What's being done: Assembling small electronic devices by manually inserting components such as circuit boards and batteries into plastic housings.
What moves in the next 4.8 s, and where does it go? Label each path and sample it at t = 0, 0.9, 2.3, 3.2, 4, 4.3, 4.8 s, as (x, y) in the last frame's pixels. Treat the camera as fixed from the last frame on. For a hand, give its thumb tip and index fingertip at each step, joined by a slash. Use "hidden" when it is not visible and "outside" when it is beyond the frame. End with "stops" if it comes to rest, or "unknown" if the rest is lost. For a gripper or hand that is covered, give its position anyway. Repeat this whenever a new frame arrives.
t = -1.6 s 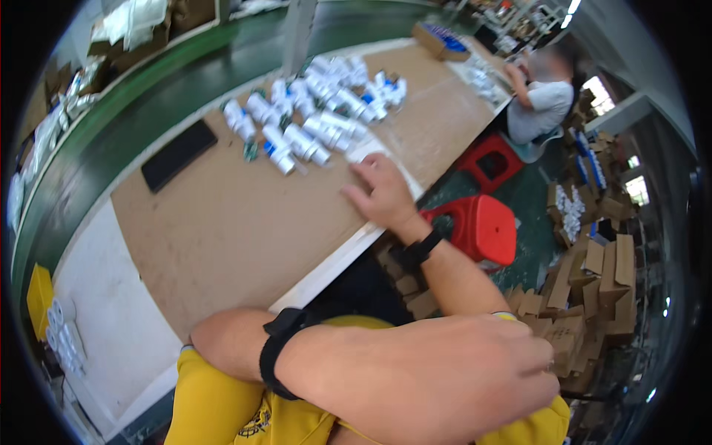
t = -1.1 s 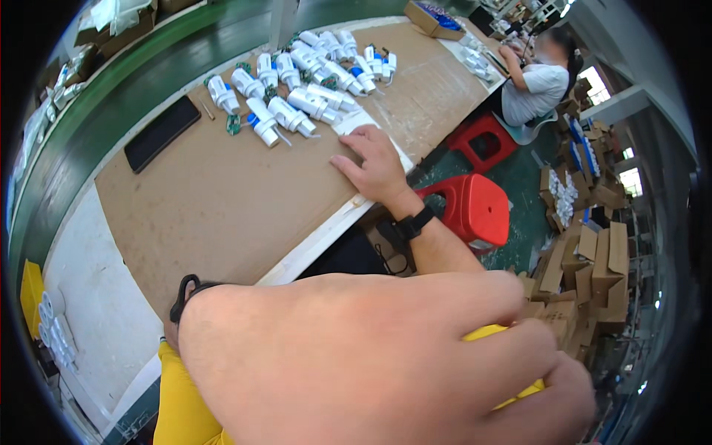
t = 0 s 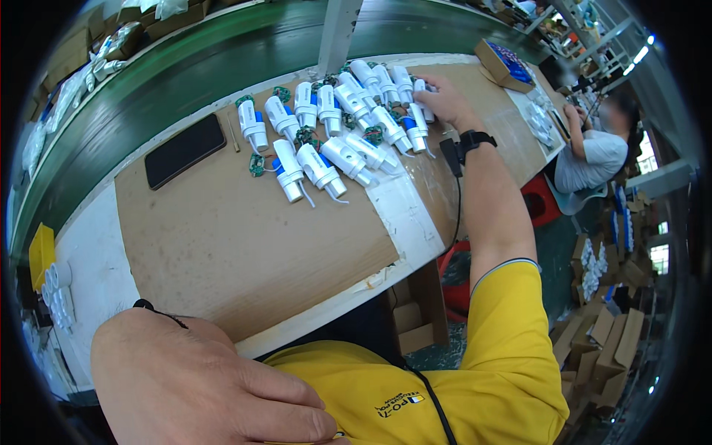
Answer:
white housing with battery: (424, 100) (307, 184) (256, 192) (254, 194) (258, 191) (256, 191) (252, 187)
group of white housings with batteries: (339, 125) (339, 125) (339, 127) (330, 134) stops
right hand: (416, 91)/(416, 78) (311, 193)/(309, 145) (395, 128)/(407, 112) (362, 60)/(371, 49) (394, 68)/(399, 65) (416, 90)/(421, 90) (432, 163)/(436, 152)

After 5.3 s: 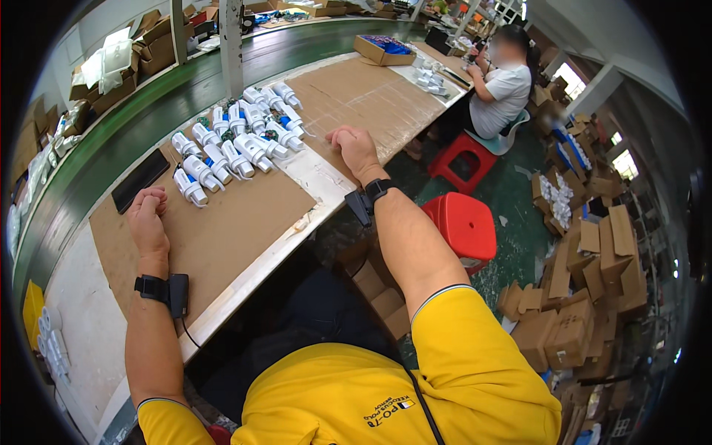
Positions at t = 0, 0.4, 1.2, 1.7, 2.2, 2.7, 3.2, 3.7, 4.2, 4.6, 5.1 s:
left hand: (154, 195)/(161, 192) (162, 189)/(167, 187) (178, 191)/(179, 188) (179, 190)/(181, 188) (181, 189)/(183, 188) (180, 192)/(181, 190) (181, 192)/(183, 189) (185, 193)/(186, 192) (183, 194)/(184, 192) (177, 191)/(179, 189) (183, 191)/(185, 189)
right hand: (340, 136)/(331, 144) (341, 135)/(338, 135) (326, 149)/(320, 156) (326, 149)/(319, 159) (338, 153)/(326, 170) (321, 164)/(318, 161) (324, 169)/(318, 167) (325, 166)/(318, 162) (317, 167)/(314, 161) (314, 168)/(310, 162) (321, 163)/(317, 157)

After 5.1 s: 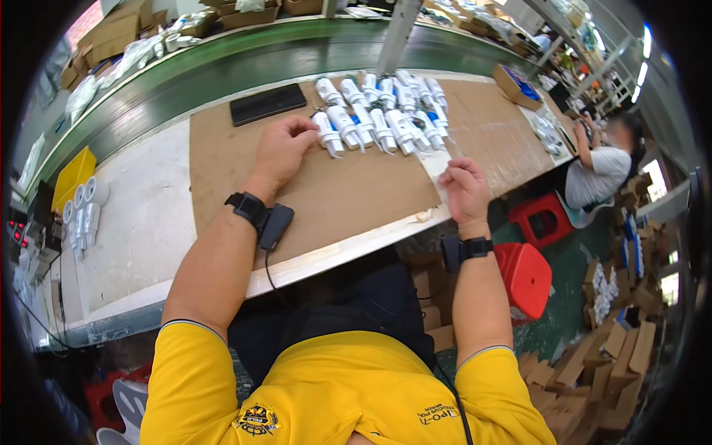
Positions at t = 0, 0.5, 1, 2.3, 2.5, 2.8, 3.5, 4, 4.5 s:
thin brass tool: hidden (316, 104) (316, 104) hidden hidden (266, 45) hidden hidden hidden
left hand: (317, 133)/(318, 132) (282, 116)/(275, 104) (261, 111)/(259, 83) (329, 102)/(331, 103) (331, 101)/(332, 100) (292, 68)/(289, 68) (216, 125)/(211, 128) (202, 129)/(201, 130) (199, 132)/(196, 138)

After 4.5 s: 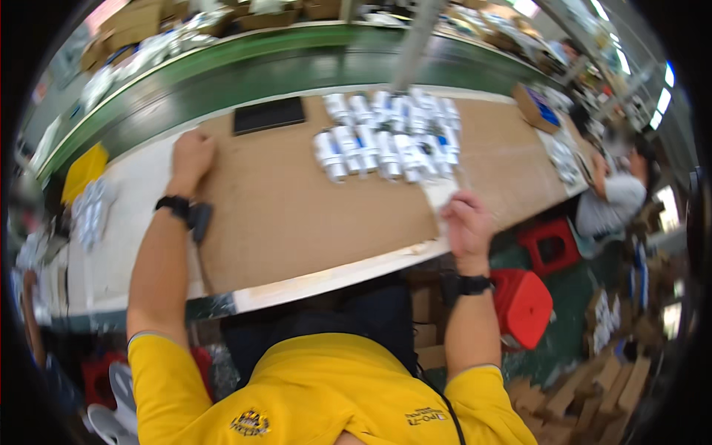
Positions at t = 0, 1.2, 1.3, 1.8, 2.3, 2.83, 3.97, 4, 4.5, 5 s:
open cardboard box: (428, 323) (428, 323) (428, 323) (428, 323) (430, 317) (448, 325) stops
white housing with circuit board: hidden hidden hidden hidden hidden hidden (561, 166) (561, 166) (530, 158) (528, 165)
left hand: (208, 138)/(205, 143) (251, 148)/(248, 139) (310, 204)/(311, 192) (395, 235)/(388, 229) (389, 229)/(378, 224) (387, 242)/(382, 235) (399, 252)/(395, 245) (401, 252)/(395, 244) (514, 187)/(520, 166) (514, 175)/(522, 165)
right hand: (457, 202)/(456, 195) (455, 199)/(453, 192) (457, 198)/(454, 193) (526, 222)/(519, 219) (403, 367)/(405, 364) (515, 269)/(515, 266) (558, 173)/(568, 169) (556, 173)/(565, 167) (544, 145)/(554, 145) (549, 167)/(557, 166)

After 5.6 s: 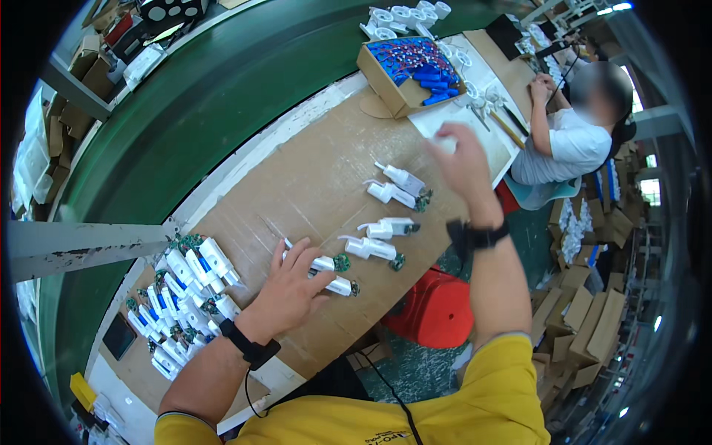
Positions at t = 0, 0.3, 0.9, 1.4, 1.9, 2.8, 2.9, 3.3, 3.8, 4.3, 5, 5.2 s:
white housing with circuit board: (334, 285) (341, 284) (345, 290) (348, 290) (341, 301) (359, 302) (366, 298) (353, 304) (339, 310) (326, 315) (334, 328) (333, 325)
white housing with circuit board: (315, 261) (320, 264) (323, 271) (327, 270) (328, 275) (344, 273) (352, 268) (339, 274) (325, 280) (312, 286) stops
bunch of blue batteries: hidden (435, 75) (430, 72) (453, 75) (338, 221) stops
white round-headed fan shell: hidden hidden (354, 44) (354, 44) (354, 44) (346, 47) (325, 57) (223, 270) (133, 373) stops
left hand: (322, 300)/(332, 279) (332, 296)/(336, 276) (332, 295)/(336, 280) (328, 291)/(336, 281) (326, 297)/(338, 289) (337, 298)/(345, 272) (337, 298)/(344, 275) (258, 329)/(210, 299) (141, 373)/(123, 358) (122, 391)/(103, 376) (316, 308)/(334, 279) (313, 307)/(327, 285)
right hand: (423, 150)/(438, 135) (431, 75)/(451, 73) (426, 79)/(445, 63) (452, 74)/(465, 65) (340, 226)/(343, 207) (321, 74)/(325, 61) (308, 83)/(310, 70) (264, 313)/(248, 299) (270, 281)/(251, 258) (508, 133)/(513, 122) (503, 124)/(505, 115) (502, 130)/(505, 128)

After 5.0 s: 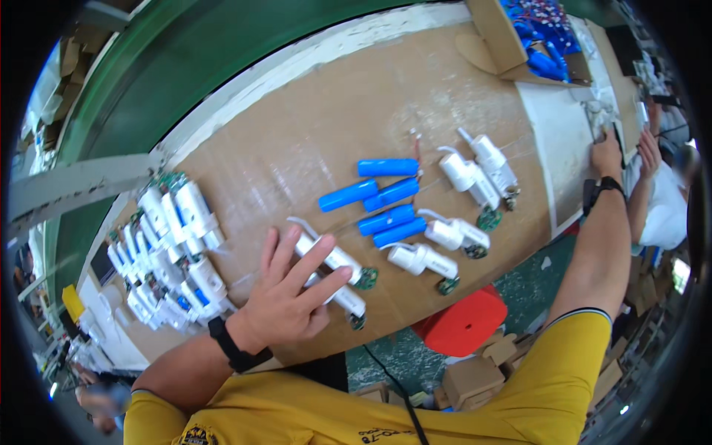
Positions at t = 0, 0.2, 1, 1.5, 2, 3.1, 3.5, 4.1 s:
white housing with circuit board: (340, 296) (341, 292) (330, 237) (347, 218) (360, 187) (360, 193) (341, 201) (338, 212)
blue cylindrical battery: (388, 168) (388, 168) (388, 168) (378, 164) (369, 295) (295, 328) (293, 322) (291, 320)
cloth-wrapped hammer: (600, 125) (605, 128) (399, 294) (346, 312) stops
left hand: (315, 298)/(347, 274) (311, 294)/(336, 278) (289, 315)/(279, 287) (289, 312)/(282, 282) (285, 329)/(284, 287) (296, 340)/(291, 315) (285, 352)/(286, 334) (279, 347)/(293, 334)
right hand: (601, 138)/(605, 129) (602, 146)/(604, 145) (408, 313)/(416, 303) (375, 212)/(356, 186) (336, 337)/(338, 317) (281, 353)/(282, 349) (286, 350)/(281, 348) (372, 334)/(372, 328)

